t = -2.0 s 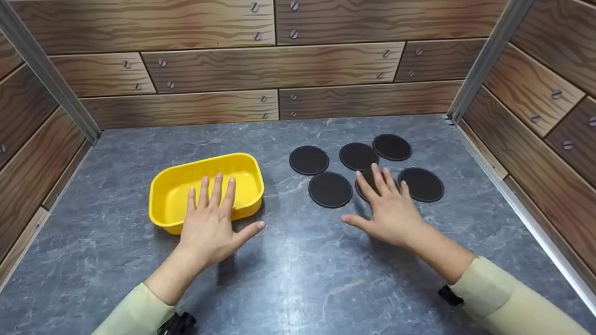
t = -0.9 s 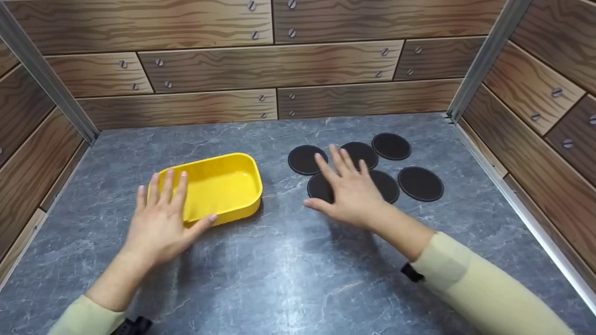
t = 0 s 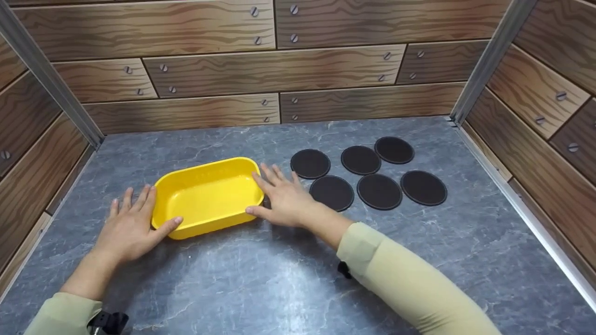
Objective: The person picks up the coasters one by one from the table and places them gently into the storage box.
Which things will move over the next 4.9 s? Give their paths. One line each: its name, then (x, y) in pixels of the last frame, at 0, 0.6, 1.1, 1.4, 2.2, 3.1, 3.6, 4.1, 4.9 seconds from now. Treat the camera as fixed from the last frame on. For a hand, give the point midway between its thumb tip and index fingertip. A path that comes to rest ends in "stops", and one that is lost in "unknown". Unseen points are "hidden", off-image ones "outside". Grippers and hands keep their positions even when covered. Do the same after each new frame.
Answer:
yellow plastic storage box: (208, 196) (220, 198) (234, 205) (242, 211) (253, 222) (259, 226) stops
left hand: (181, 205) (192, 205) (205, 210) (213, 216) (223, 225) (233, 230) stops
right hand: (260, 193) (272, 198) (287, 208) (298, 216) (310, 229) (315, 232) (339, 209) (410, 162) (432, 178)

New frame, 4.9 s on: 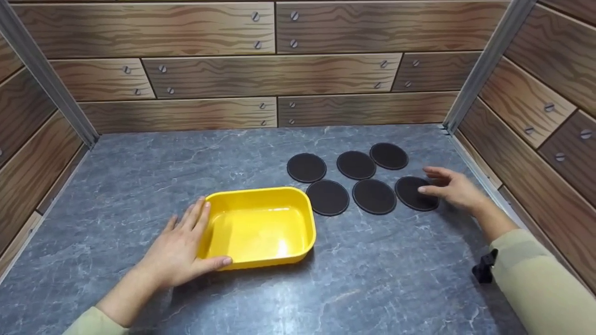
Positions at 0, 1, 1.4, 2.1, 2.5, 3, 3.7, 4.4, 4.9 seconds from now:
round black coaster: (417, 194) (417, 193) (419, 193) (421, 193) (427, 191) (412, 173) (357, 181) (304, 200) (272, 210)
right hand: (425, 184) (422, 193) (424, 192) (427, 190) (435, 183) (427, 168) (374, 176) (322, 193) (289, 204)

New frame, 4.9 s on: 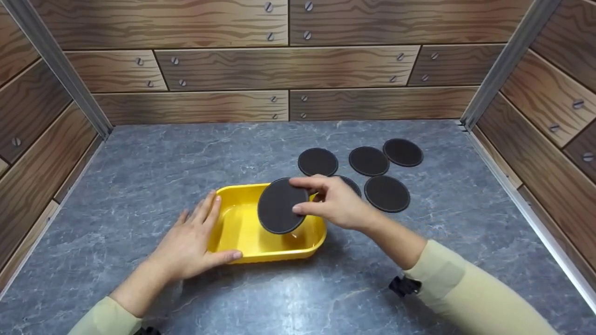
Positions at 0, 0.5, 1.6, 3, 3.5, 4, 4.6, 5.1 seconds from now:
round black coaster: (283, 206) (268, 215) (261, 226) stops
right hand: (301, 200) (284, 210) (287, 214) (400, 181) (398, 187) (396, 190) stops

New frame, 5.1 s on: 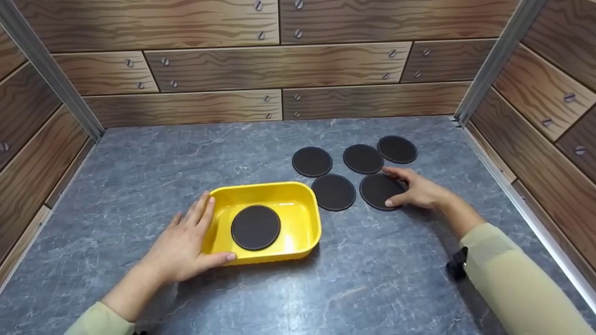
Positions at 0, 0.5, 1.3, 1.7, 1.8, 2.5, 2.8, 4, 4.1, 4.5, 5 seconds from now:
round black coaster: (382, 191) (384, 191) (386, 192) (388, 193) (389, 192) (388, 191) (380, 185) (315, 191) (309, 193) (292, 199) (276, 203)
right hand: (390, 189) (391, 190) (390, 192) (394, 192) (395, 191) (396, 187) (389, 182) (327, 187) (321, 189) (305, 196) (289, 199)

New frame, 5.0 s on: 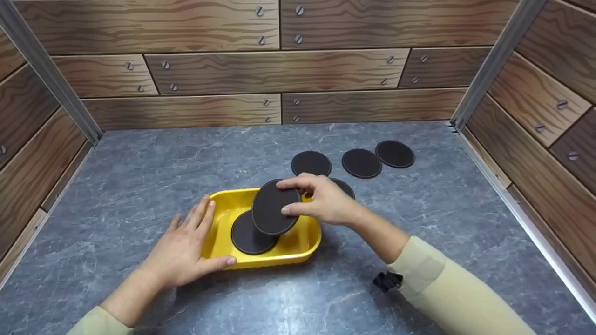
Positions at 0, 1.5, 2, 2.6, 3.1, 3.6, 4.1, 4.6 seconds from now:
round black coaster: (277, 207) (258, 226) stops
right hand: (289, 203) (271, 224) (272, 220) (343, 158) (395, 137) (405, 142) (403, 151) (401, 153)

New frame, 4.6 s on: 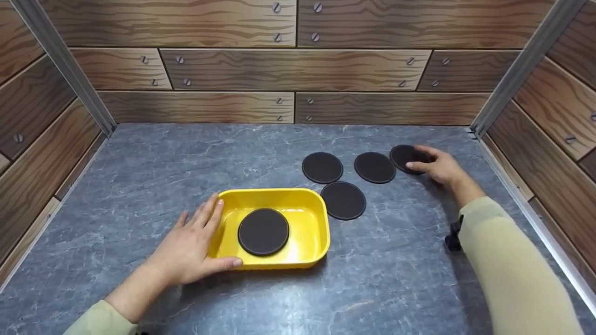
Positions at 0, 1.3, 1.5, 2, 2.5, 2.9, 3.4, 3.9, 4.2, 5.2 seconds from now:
round black coaster: (410, 159) (410, 161) (410, 165) (413, 182) (417, 191) (417, 193) (400, 180) (348, 188) (312, 200) (272, 219)
right hand: (416, 159) (415, 168) (415, 172) (416, 187) (420, 192) (421, 192) (410, 179) (361, 185) (329, 195) (287, 212)

